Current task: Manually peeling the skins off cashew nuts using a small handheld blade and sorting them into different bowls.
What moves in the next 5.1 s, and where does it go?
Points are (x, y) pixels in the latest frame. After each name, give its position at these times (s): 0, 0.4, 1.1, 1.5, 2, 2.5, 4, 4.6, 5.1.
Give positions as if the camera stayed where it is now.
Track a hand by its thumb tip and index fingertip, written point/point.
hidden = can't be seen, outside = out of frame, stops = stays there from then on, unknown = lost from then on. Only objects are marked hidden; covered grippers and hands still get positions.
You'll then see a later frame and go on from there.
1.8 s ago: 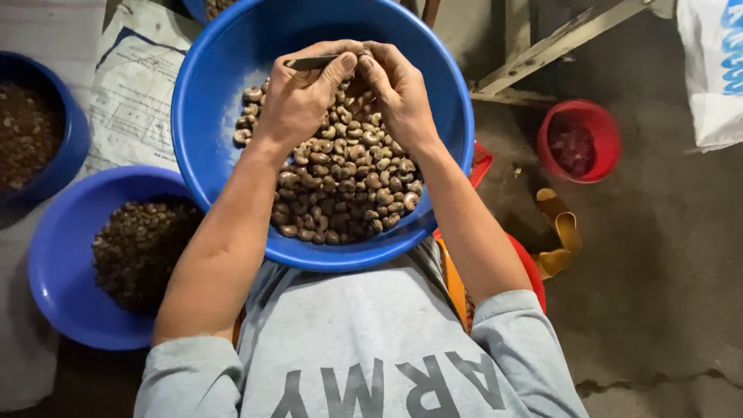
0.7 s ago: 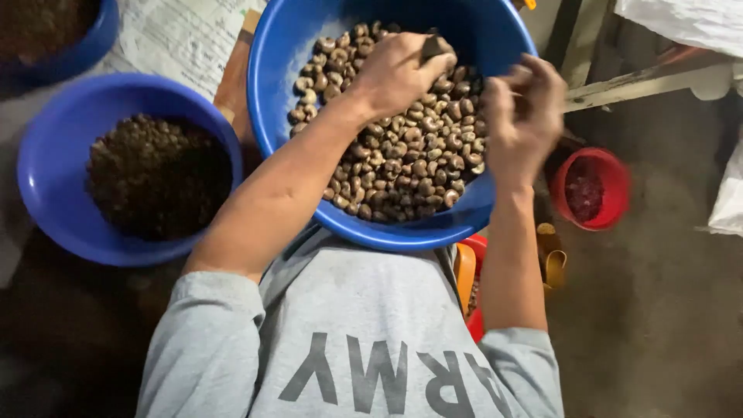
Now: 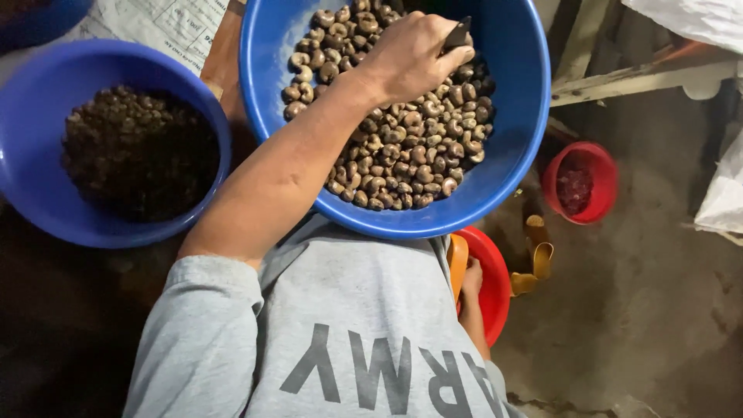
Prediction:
small metal peeling blade: (456, 35) (455, 38) (450, 31) (452, 23) (453, 23) (451, 27) (449, 30) (457, 47) (464, 56)
left hand: (469, 52)/(456, 67) (465, 56)/(448, 74) (463, 47)/(455, 58) (487, 45)/(498, 39) (497, 48)/(505, 39) (488, 51)/(500, 40) (486, 51)/(500, 42) (479, 64)/(491, 55) (470, 71)/(468, 79)
right hand: (455, 256)/(465, 257) (538, 146)/(551, 133) (435, 92)/(438, 73) (484, 58)/(491, 32) (476, 65)/(499, 50) (474, 64)/(493, 50) (484, 65)/(487, 37) (570, 93)/(596, 72) (453, 253)/(459, 254)

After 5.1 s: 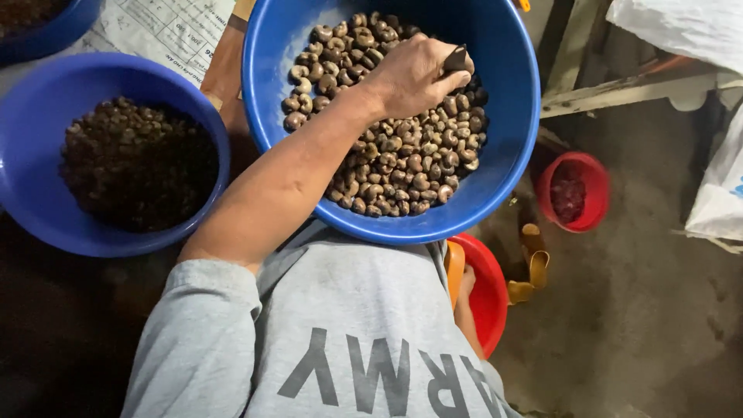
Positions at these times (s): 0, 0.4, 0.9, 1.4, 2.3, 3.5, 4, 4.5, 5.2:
small metal peeling blade: (456, 59) (447, 62) (442, 67) (439, 57) (433, 34) (427, 35) stops
left hand: (462, 74)/(461, 81) (459, 77)/(457, 83) (451, 78)/(452, 81) (443, 76)/(445, 74) (474, 55)/(482, 44) (465, 54)/(473, 39) (464, 49)/(473, 34) (466, 52)/(475, 39) (464, 53)/(475, 39)
right hand: (454, 255)/(459, 256) (464, 252)/(474, 253) (479, 124)/(481, 100) (455, 118)/(459, 107) (454, 71)/(480, 53) (455, 69)/(474, 54) (465, 63)/(463, 46) (465, 67)/(469, 33) (460, 70)/(468, 42)

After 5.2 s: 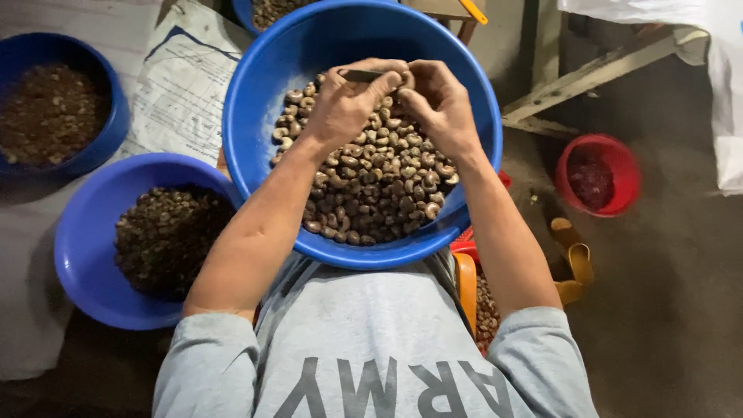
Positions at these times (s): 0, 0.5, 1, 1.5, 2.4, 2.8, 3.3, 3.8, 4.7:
small metal peeling blade: (361, 75) (372, 75) (376, 83) (379, 86) (371, 70) (363, 74) (354, 69) (360, 74) (362, 76)
left hand: (397, 81)/(405, 67) (391, 81)/(398, 72) (390, 92)/(391, 96) (390, 95)/(394, 95) (383, 72)/(393, 66) (391, 75)/(404, 71) (393, 75)/(402, 73) (399, 84)/(408, 78) (396, 81)/(404, 78)
right hand: (404, 95)/(406, 69) (484, 119)/(497, 93) (476, 252)/(482, 254) (531, 181)/(535, 169) (410, 94)/(413, 80) (419, 85)/(416, 69) (405, 93)/(409, 72) (402, 99)/(411, 72) (409, 96)/(411, 77)

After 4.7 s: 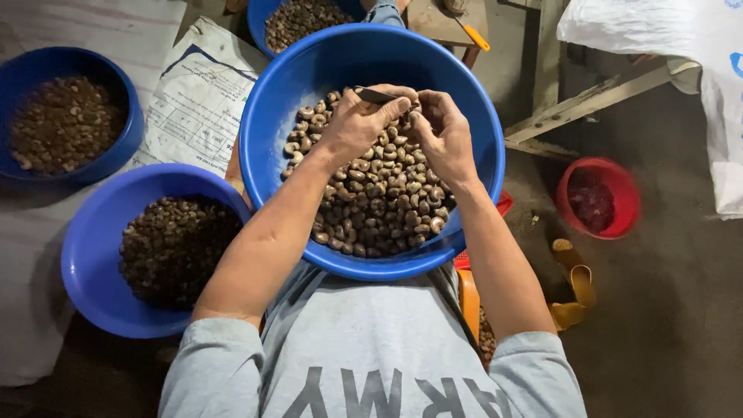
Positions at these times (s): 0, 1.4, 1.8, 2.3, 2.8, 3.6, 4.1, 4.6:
small metal peeling blade: (374, 95) (385, 101) (392, 108) (395, 103) (381, 107) (381, 108) (377, 111) (374, 109)
left hand: (406, 100)/(413, 97) (402, 105)/(409, 96) (404, 110)/(408, 104) (404, 108)/(405, 114) (394, 110)/(399, 103) (388, 110)/(391, 106) (389, 113)/(393, 102) (411, 115)/(419, 102)
right hand: (417, 114)/(419, 97) (435, 106)/(432, 97) (525, 200)/(524, 189) (496, 277)/(498, 281) (437, 136)/(437, 124) (405, 154)/(409, 146) (395, 158)/(393, 136) (414, 123)/(415, 99)

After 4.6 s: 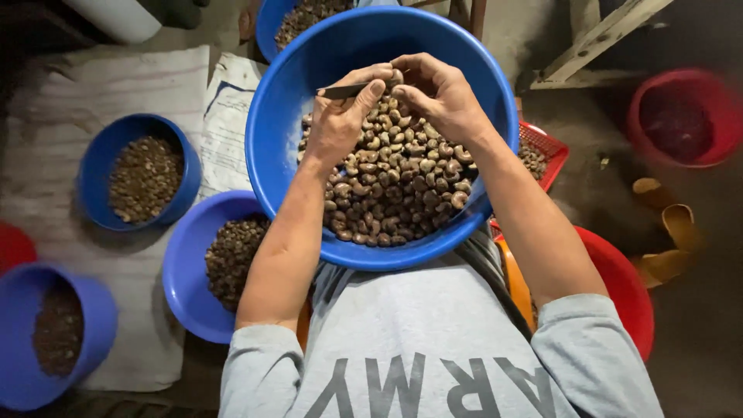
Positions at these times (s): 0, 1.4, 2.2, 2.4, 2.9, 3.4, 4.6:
small metal peeling blade: (342, 92) (336, 88) (345, 94) (342, 91) (341, 93) (349, 86) (371, 96)
left hand: (381, 87)/(388, 70) (378, 86)/(384, 74) (383, 90)/(387, 73) (382, 87)/(385, 71) (378, 86)/(386, 71) (386, 84)/(393, 71) (385, 99)/(392, 100)
right hand: (395, 93)/(391, 67) (389, 101)/(406, 83) (396, 91)/(395, 66) (393, 90)/(392, 70) (394, 91)/(389, 65) (396, 93)/(396, 74) (552, 246)/(564, 243)

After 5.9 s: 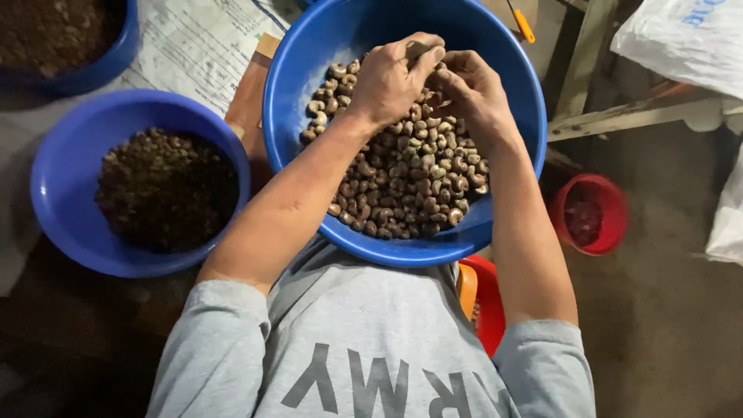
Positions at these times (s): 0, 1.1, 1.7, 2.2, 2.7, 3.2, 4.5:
cashew nut: (440, 67) (449, 67) (447, 69) (451, 69) (457, 67) (466, 61) hidden
left hand: (438, 53)/(444, 46) (450, 63)/(456, 55) (445, 68)/(452, 60) (449, 71)/(456, 60) (456, 65)/(463, 55) (461, 61)/(469, 50) (447, 66)/(447, 65)
right hand: (441, 71)/(439, 63) (440, 78)/(445, 55) (438, 73)/(438, 58) (439, 76)/(442, 55) (451, 76)/(449, 49) (463, 72)/(454, 45) (489, 258)/(490, 259)

